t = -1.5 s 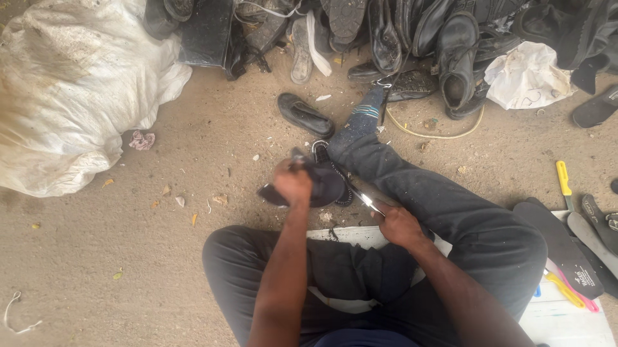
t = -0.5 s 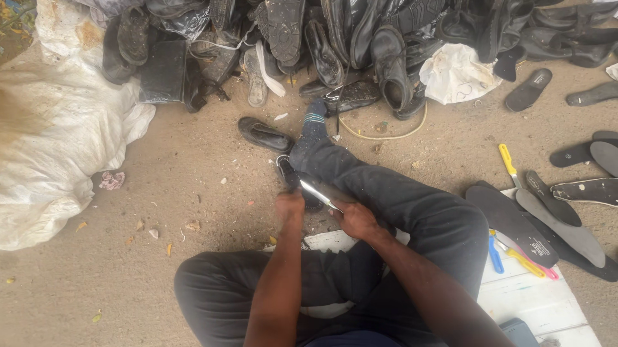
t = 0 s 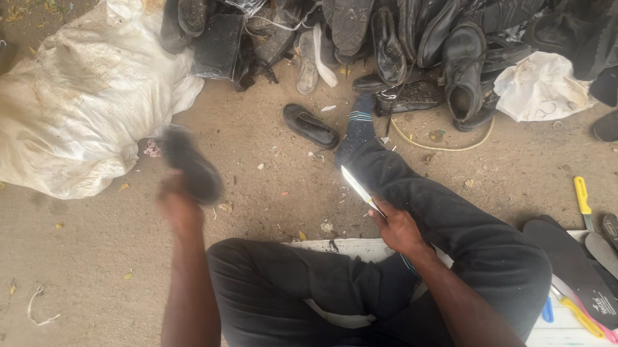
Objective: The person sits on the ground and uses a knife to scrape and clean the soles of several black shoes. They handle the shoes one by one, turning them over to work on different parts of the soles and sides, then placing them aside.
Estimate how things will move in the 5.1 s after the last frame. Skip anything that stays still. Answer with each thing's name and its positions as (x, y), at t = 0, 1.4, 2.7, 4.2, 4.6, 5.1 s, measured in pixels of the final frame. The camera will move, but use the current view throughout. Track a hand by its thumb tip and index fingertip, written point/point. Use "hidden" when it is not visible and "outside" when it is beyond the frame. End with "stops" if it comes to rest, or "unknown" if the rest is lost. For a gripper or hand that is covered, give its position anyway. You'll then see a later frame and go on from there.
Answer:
knife with steel blade: (364, 194) (363, 189) (340, 213) (351, 200) (346, 199) (343, 202)
small black shoe with stitched sole: (311, 126) (324, 180) (314, 184) (331, 172) stops
left hand: (179, 176)/(183, 170) (319, 190)/(317, 187) (302, 207)/(305, 198) (331, 191)/(331, 185) (331, 193)/(328, 187) (324, 193)/(325, 188)
right hand: (370, 212)/(373, 194) (372, 219)/(378, 199) (348, 227)/(348, 213) (355, 212)/(358, 199) (352, 212)/(354, 198) (351, 214)/(353, 205)

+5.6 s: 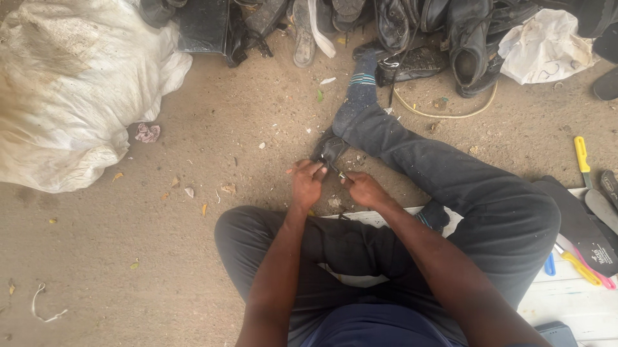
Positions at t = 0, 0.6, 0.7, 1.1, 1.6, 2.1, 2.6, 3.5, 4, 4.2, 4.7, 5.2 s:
knife with steel blade: (340, 174) (346, 195) (349, 201) (351, 212) (353, 204) (344, 198) (355, 197) (363, 179) (365, 186) (364, 172) (350, 175) (336, 169)
small black shoe with stitched sole: (327, 154) (333, 162) (334, 161) (340, 165) (348, 164) (346, 164) (348, 159) (334, 151) (321, 147) (321, 143) (303, 160) (304, 164)
left hand: (325, 169)/(324, 164) (334, 173)/(332, 169) (334, 174)/(333, 171) (341, 173)/(341, 169) (350, 170)/(350, 167) (340, 166)/(343, 166) (342, 177)/(345, 174) (362, 153)/(359, 152) (321, 137)/(323, 133) (343, 136)/(334, 127) (332, 144)/(324, 145) (323, 159)/(320, 154)
right hand: (340, 180)/(344, 184) (349, 200)/(345, 204) (348, 205)/(348, 212) (347, 217)/(346, 217) (348, 207)/(345, 210) (338, 201)/(335, 209) (355, 206)/(354, 214) (363, 190)/(364, 195) (367, 199)/(370, 190) (366, 188)/(369, 183) (355, 190)/(358, 186) (337, 179)/(338, 172)

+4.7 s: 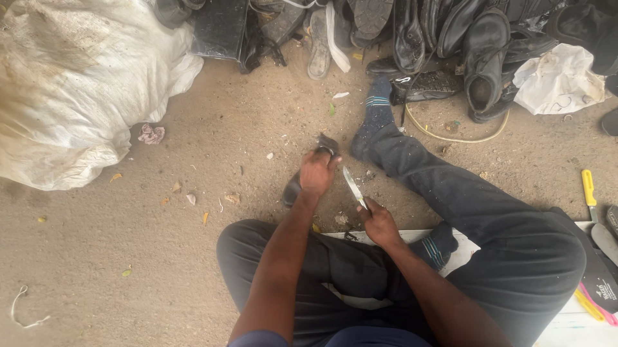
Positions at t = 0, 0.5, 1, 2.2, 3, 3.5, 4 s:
knife with steel blade: (355, 190) (342, 183) (330, 186) (332, 218) (332, 217) (328, 209) (342, 186)
small black shoe with stitched sole: (309, 172) (309, 176) (309, 173) (311, 160) (312, 155) (310, 159) (295, 173)
left hand: (339, 158)/(331, 158) (329, 172)/(326, 167) (325, 165)/(322, 161) (297, 143)/(301, 145) (326, 159)/(310, 147) (311, 147)/(294, 145) (325, 175)/(319, 154)
right hand: (360, 206)/(362, 202) (342, 193)/(343, 187) (335, 201)/(337, 195) (335, 230)/(336, 238) (335, 228)/(336, 234) (331, 217)/(334, 216) (347, 195)/(348, 189)

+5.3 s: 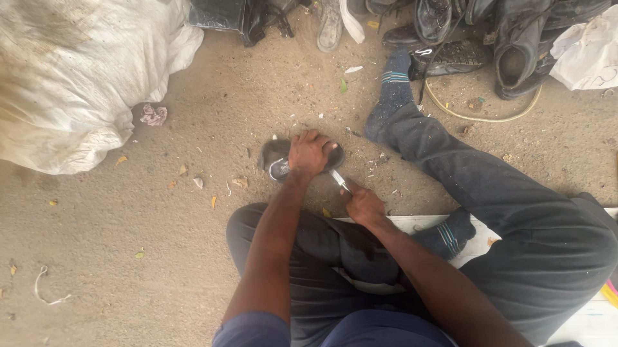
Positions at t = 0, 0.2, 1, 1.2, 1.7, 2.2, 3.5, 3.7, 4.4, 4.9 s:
knife with steel blade: (340, 180) (353, 164) (347, 187) (344, 188) (344, 197) (340, 200) (344, 164) (350, 177) (342, 168) (349, 174)
small black shoe with stitched sole: (302, 159) (317, 165) (325, 172) (325, 171) (323, 171) (323, 169) (319, 145) stops
left hand: (335, 145)/(330, 141) (322, 135)/(314, 136) (348, 150)/(345, 136) (348, 149)/(345, 137) (350, 148)/(346, 136) (350, 145)/(346, 133) (311, 154)/(311, 135) (311, 155)/(310, 138) (299, 163)/(314, 142) (253, 128)/(258, 121)
right hand: (343, 192)/(345, 179) (354, 174)/(355, 166) (349, 196)/(351, 186) (351, 202)/(350, 200) (349, 210)/(349, 205) (347, 218)/(353, 221) (354, 181)/(353, 162) (363, 195)/(357, 172) (355, 186)/(352, 163) (357, 195)/(360, 174)

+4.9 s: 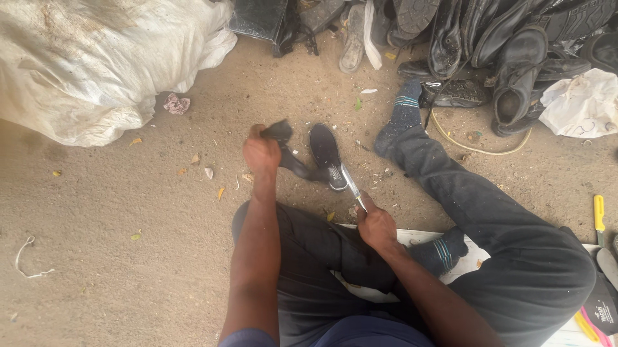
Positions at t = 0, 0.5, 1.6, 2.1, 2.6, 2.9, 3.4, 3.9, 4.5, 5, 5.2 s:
knife with steel blade: (352, 187) (347, 176) (365, 215) (367, 199) (368, 198) (345, 214) (348, 218) (372, 193) (371, 198) (352, 162) (362, 176)
small black shoe with stitched sole: (327, 156) (329, 159) (334, 154) (324, 151) (255, 86) hidden hidden hidden hidden hidden hidden
black cut-off shoe upper: (283, 147) (292, 140) (389, 43) hidden hidden hidden hidden hidden hidden hidden hidden
black lace-up shoe: (416, 13) (416, 13) (416, 13) (416, 13) (416, 13) (416, 13) (422, 5) (329, 147) (345, 145) stops
left hand: (268, 132)/(274, 126) (312, 158)/(319, 139) (410, 101)/(402, 95) (346, 157)/(314, 146) (246, 111)/(226, 91) (351, 31)/(326, 19) (386, 57)/(379, 58) (328, 170)/(317, 152) (339, 159)/(344, 139) (342, 167)/(343, 167) (342, 168)/(341, 167)
right hand: (358, 208)/(363, 189) (355, 190)/(356, 196) (372, 233)/(374, 230) (370, 217)/(372, 216) (370, 217)/(371, 218) (351, 231)/(353, 231) (353, 233)/(356, 236) (375, 213)/(375, 212) (378, 224)/(377, 218) (358, 174)/(361, 168) (369, 190)/(371, 179)

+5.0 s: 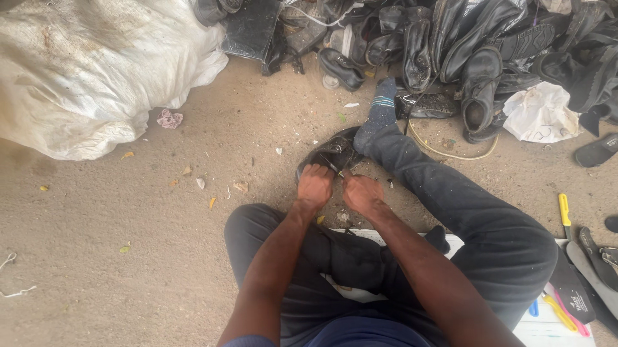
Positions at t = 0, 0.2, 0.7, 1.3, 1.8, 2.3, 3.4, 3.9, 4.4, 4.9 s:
knife with steel blade: (338, 172) (348, 185) (346, 194) (335, 188) (322, 212) (348, 237) (333, 262) (360, 262) (366, 194) (355, 190)
black lace-up shoe: (331, 156) (332, 155) (333, 156) (335, 156) (335, 161) (353, 176) (364, 183) (341, 158) (324, 150) (323, 150)
left hand: (328, 177)/(330, 176) (328, 178)/(327, 177) (325, 177)/(324, 172) (328, 181)/(327, 174) (324, 178)/(324, 174) (356, 194)/(354, 189) (348, 225)/(364, 214) (352, 196)/(353, 193) (362, 169)/(350, 174) (358, 169)/(351, 175)
right hand: (344, 182)/(347, 177) (355, 197)/(356, 187) (353, 204)/(354, 196) (337, 197)/(334, 201) (323, 216)/(319, 218) (345, 245)/(344, 249) (341, 278)/(343, 285) (371, 281)/(372, 268) (368, 207)/(367, 213) (353, 206)/(349, 203)

